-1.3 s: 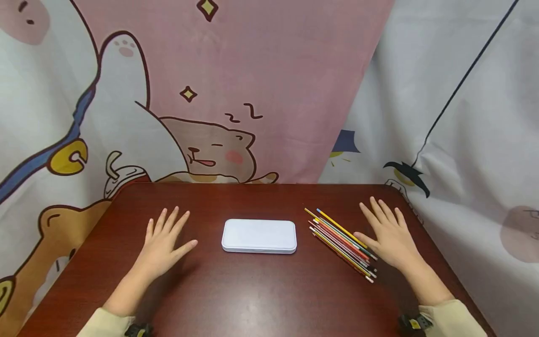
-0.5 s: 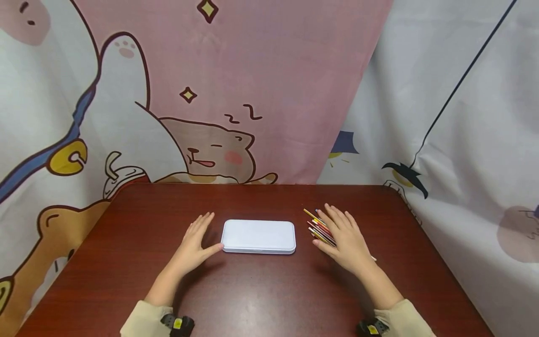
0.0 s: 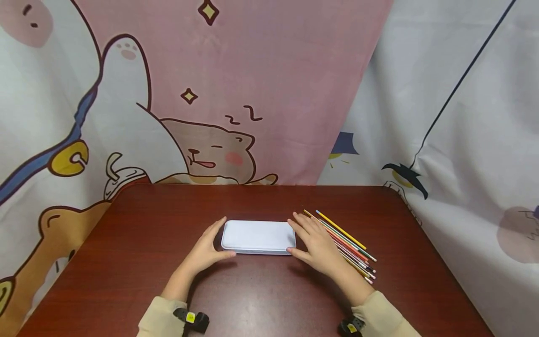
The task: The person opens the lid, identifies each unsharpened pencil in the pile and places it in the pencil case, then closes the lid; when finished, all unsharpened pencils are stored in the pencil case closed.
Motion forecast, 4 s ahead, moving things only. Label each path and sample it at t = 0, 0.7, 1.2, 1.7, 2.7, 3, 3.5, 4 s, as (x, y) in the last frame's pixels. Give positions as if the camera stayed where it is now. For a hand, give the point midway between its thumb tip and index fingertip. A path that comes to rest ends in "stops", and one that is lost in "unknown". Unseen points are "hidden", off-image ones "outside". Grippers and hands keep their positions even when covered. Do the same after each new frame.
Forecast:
right hand: (293, 235) (267, 245) (259, 249) (260, 245) (259, 246) (262, 243) (270, 243) (274, 235)

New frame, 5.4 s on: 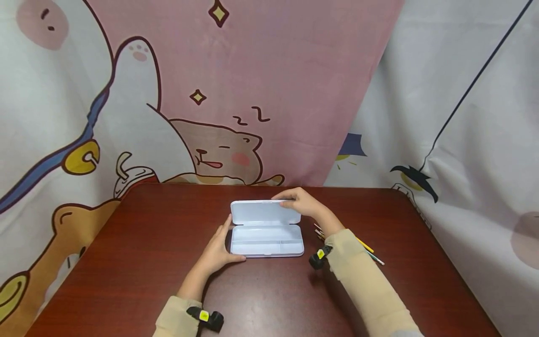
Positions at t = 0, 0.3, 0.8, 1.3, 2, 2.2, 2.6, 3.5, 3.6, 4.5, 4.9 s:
yellow pencil with blue eraser: (362, 243) (362, 243) (362, 243) (362, 243) (362, 243) (362, 243) (362, 243) (348, 231) (348, 231) (346, 227) (341, 226)
right hand: (282, 203) (281, 201) (283, 198) (306, 196) (345, 218) (356, 223) (371, 235) (378, 247) (378, 247) (381, 239) (374, 237)

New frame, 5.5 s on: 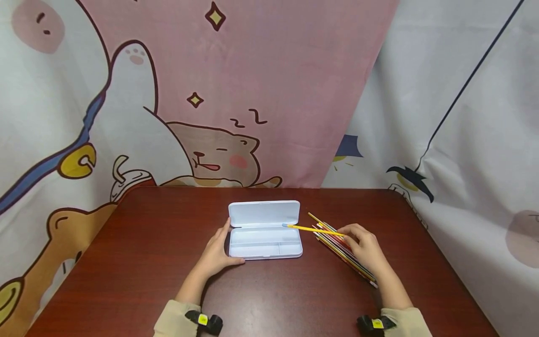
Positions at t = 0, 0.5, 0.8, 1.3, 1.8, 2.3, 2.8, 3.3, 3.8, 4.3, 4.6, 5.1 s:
yellow pencil with blue eraser: (314, 230) (292, 232) (281, 231) (270, 232) (266, 234) stops
right hand: (348, 236) (324, 234) (314, 231) (301, 231) (296, 233) (294, 234) (299, 232) (316, 236) (339, 242) (360, 249) (370, 255) (374, 260)

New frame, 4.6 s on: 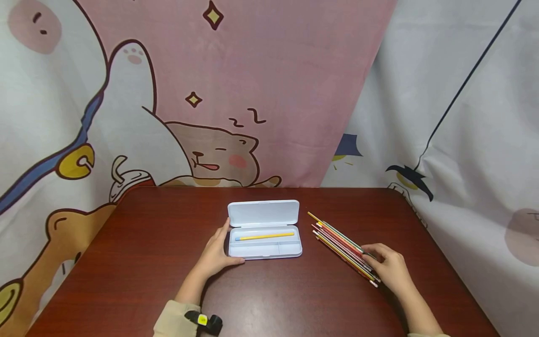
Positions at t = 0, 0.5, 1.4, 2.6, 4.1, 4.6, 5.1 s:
orange pencil with yellow eraser: (345, 244) (346, 244) (347, 244) (326, 238) (268, 233) stops
right hand: (369, 254) (374, 259) (375, 259) (355, 251) (297, 233) (292, 233) (291, 233)

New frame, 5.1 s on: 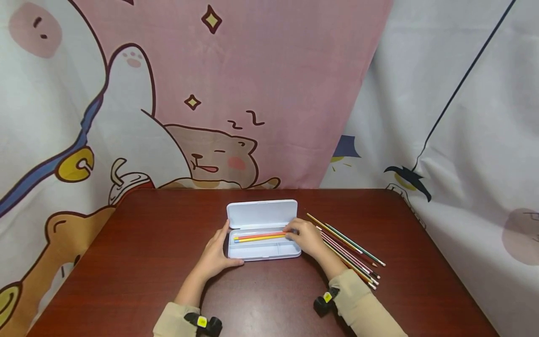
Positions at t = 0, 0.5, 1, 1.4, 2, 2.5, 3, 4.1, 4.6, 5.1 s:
tan wooden pencil: (335, 234) (335, 234) (335, 234) (335, 234) (335, 234) (335, 234) (338, 233) (338, 229) (336, 223) (320, 225)
right hand: (290, 234) (293, 234) (314, 235) (335, 239) (359, 242) (361, 247) (363, 249) (369, 243) (370, 238) (355, 236)

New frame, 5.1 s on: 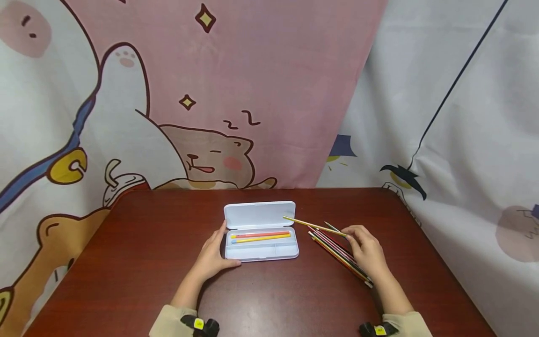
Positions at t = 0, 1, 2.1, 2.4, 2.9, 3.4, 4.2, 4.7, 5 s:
tan wooden pencil: (316, 226) (271, 232) (262, 233) stops
right hand: (351, 235) (304, 232) (290, 235) (290, 234) (307, 238) (330, 244) (355, 263) (358, 266) (357, 269)

